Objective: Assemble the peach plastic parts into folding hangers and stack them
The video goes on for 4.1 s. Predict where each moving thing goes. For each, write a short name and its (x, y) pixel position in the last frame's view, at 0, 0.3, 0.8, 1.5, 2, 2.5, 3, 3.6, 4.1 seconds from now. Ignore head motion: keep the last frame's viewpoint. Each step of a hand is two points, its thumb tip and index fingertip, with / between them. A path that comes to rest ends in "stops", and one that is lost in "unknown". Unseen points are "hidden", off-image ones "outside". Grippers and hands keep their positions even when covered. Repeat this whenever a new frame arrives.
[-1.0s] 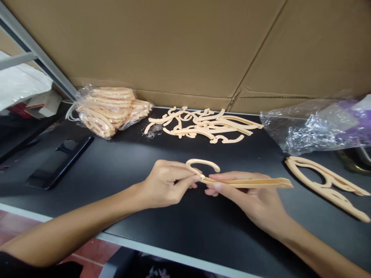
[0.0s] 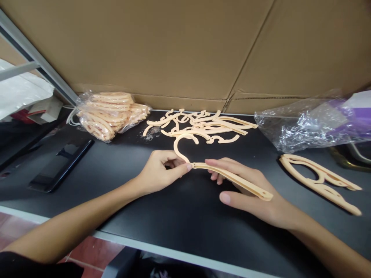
peach plastic hanger hook: (181, 145) (188, 156) (183, 161) (186, 171) (198, 193) (202, 162) (188, 146) (189, 146) (193, 149)
peach plastic hanger arm: (234, 178) (220, 185) (215, 192) (218, 167) (221, 182) (240, 188) (232, 189) (234, 192) (214, 187)
left hand: (193, 167)/(191, 170) (183, 168)/(175, 175) (186, 163)/(178, 173) (191, 190)/(197, 168) (200, 201)/(207, 182) (202, 184)/(192, 192) (191, 165)/(190, 174) (192, 166)/(190, 175) (193, 170)/(192, 177)
right hand: (216, 194)/(205, 164) (211, 213)/(199, 167) (208, 185)/(205, 172) (221, 171)/(210, 163) (198, 184)/(203, 191) (221, 159)/(215, 176) (216, 166)/(221, 175) (216, 168)/(204, 178) (206, 180)/(211, 197)

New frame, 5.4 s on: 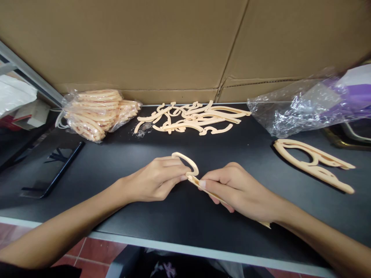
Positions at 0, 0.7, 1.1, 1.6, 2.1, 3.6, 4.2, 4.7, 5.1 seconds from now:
peach plastic hanger hook: (190, 163) (191, 163) (192, 170) (200, 162) (196, 162) (152, 142) (184, 144) (184, 139) (178, 137)
peach plastic hanger arm: (226, 203) (229, 205) (231, 207) (235, 206) (231, 205) hidden (156, 159) (157, 158) (150, 160)
peach plastic hanger arm: (187, 124) (187, 124) (187, 124) (187, 124) (187, 124) (187, 124) (187, 124) (200, 115) (206, 118)
left hand: (185, 178)/(192, 183) (186, 179)/(189, 186) (187, 182)/(193, 189) (194, 189)/(201, 186) (194, 190)/(195, 197) (165, 146)/(163, 156) (188, 174)/(181, 165) (180, 163)/(179, 164) (181, 161)/(176, 166)
right hand: (202, 184)/(220, 205) (201, 185)/(220, 205) (201, 188)/(219, 206) (203, 186)/(217, 204) (200, 191)/(214, 205) (215, 147)/(212, 132) (197, 133)/(193, 129) (210, 126)/(203, 117) (206, 137)/(199, 137)

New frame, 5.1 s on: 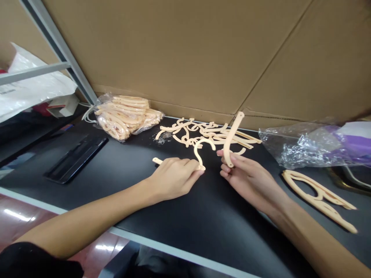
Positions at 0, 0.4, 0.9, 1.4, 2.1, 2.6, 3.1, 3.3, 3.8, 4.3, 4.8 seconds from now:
peach plastic hanger hook: (201, 149) (198, 151) (198, 150) (202, 150) (201, 151) (208, 158) (211, 158) (211, 159) (205, 167) (207, 167) (194, 176)
peach plastic hanger arm: (171, 165) (173, 164) (173, 164) (175, 160) (175, 161) (176, 161) (181, 164) (183, 166) (185, 170) (189, 175) (182, 173)
peach plastic hanger arm: (230, 138) (216, 147) (228, 150) (235, 167) (226, 172) (226, 174) (236, 195) (236, 197) (238, 203) stops
left hand: (201, 171)/(193, 175) (202, 173)/(193, 175) (202, 173)/(193, 175) (203, 171)/(195, 172) (202, 171)/(196, 172) (201, 169)/(201, 169) (204, 171)/(207, 173) (205, 173)/(210, 173) (204, 180)/(211, 183) (204, 183)/(206, 180) (206, 186)/(206, 183)
right hand: (229, 154)/(221, 153) (223, 163)/(224, 151) (224, 165)/(218, 152) (225, 171)/(222, 167) (216, 171)/(208, 167) (218, 170)/(213, 174) (219, 177)/(222, 194) (217, 178)/(221, 195) (216, 183)/(227, 199) (216, 186)/(226, 200) (216, 187)/(219, 200)

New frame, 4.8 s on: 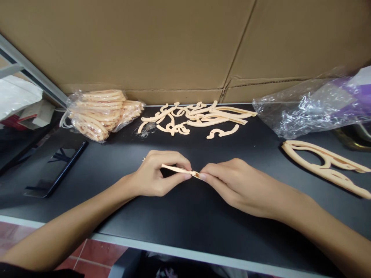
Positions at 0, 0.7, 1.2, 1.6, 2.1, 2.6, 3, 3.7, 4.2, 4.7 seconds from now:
peach plastic hanger hook: (177, 169) (179, 177) (185, 184) (185, 184) (187, 190) (189, 199) (189, 181) (177, 142) (182, 144) (187, 142)
peach plastic hanger arm: (162, 168) (161, 171) (162, 177) (166, 181) (163, 179) (163, 184) (170, 182) (167, 160) (169, 162) (171, 167)
peach plastic hanger arm: (225, 191) (226, 197) (236, 205) (237, 211) (239, 212) (243, 222) (245, 208) (221, 167) (217, 168) (215, 170)
left hand: (191, 177)/(190, 175) (191, 186)/(191, 189) (195, 193)/(197, 196) (193, 196)/(193, 198) (193, 198)/(193, 203) (193, 205)/(195, 212) (195, 197)/(201, 193) (189, 165)/(187, 161) (184, 164)/(185, 165) (184, 168)/(184, 163)
right hand: (203, 176)/(210, 189) (202, 184)/(221, 198) (205, 187)/(223, 202) (206, 192)/(219, 206) (206, 194)/(218, 210) (209, 203)/(220, 220) (204, 190)/(224, 209) (206, 173)/(204, 171) (209, 167)/(210, 174) (207, 168)/(209, 172)

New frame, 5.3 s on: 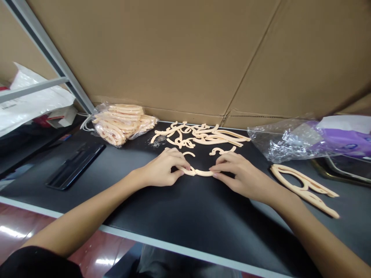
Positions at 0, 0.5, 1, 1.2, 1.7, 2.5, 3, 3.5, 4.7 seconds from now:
peach plastic hanger hook: (188, 158) (195, 155) (194, 152) (193, 152) (194, 152) (194, 152) (194, 152) (194, 152) (188, 148)
peach plastic hanger arm: (216, 174) (215, 184) (215, 179) (217, 178) (216, 178) (216, 178) (216, 178) (216, 178) (214, 175)
small peach hooked hanger extension: (223, 151) (223, 151) (223, 151) (223, 151) (223, 151) (223, 151) (223, 151) (234, 163) (251, 168)
left hand: (184, 171)/(192, 173) (189, 174)/(193, 169) (188, 160)/(185, 169) (184, 163)/(185, 164) (175, 148)/(178, 146) (149, 199)/(151, 168) unknown
right hand: (215, 173)/(210, 174) (207, 181)/(206, 183) (209, 177)/(209, 176) (217, 167)/(215, 169) (230, 156)/(224, 149) (241, 214)/(246, 182) (250, 166)/(239, 162) (232, 164)/(229, 164) (248, 171)/(245, 170)

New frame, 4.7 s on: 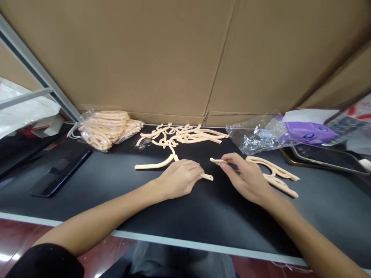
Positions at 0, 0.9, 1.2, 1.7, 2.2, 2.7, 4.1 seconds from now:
peach plastic hanger hook: (172, 148) (156, 150) (156, 150) (160, 149) stops
peach plastic hanger arm: (155, 165) (147, 164) (149, 163) (150, 162) (150, 163) (151, 162) (146, 169)
small peach hooked hanger extension: (221, 161) (218, 175) (217, 178) (216, 179) (215, 180) (215, 183) (214, 177)
left hand: (202, 176)/(204, 175) (201, 174)/(200, 174) (201, 175)/(199, 176) (204, 178)/(201, 179) (204, 179)/(201, 181) (204, 181)/(200, 183) (203, 177)/(202, 178)
right hand: (221, 165)/(220, 164) (215, 174)/(211, 177) (214, 175)/(210, 179) (214, 176)/(211, 182) (214, 179)/(213, 182) (214, 180)/(212, 185) (213, 178)/(208, 173)

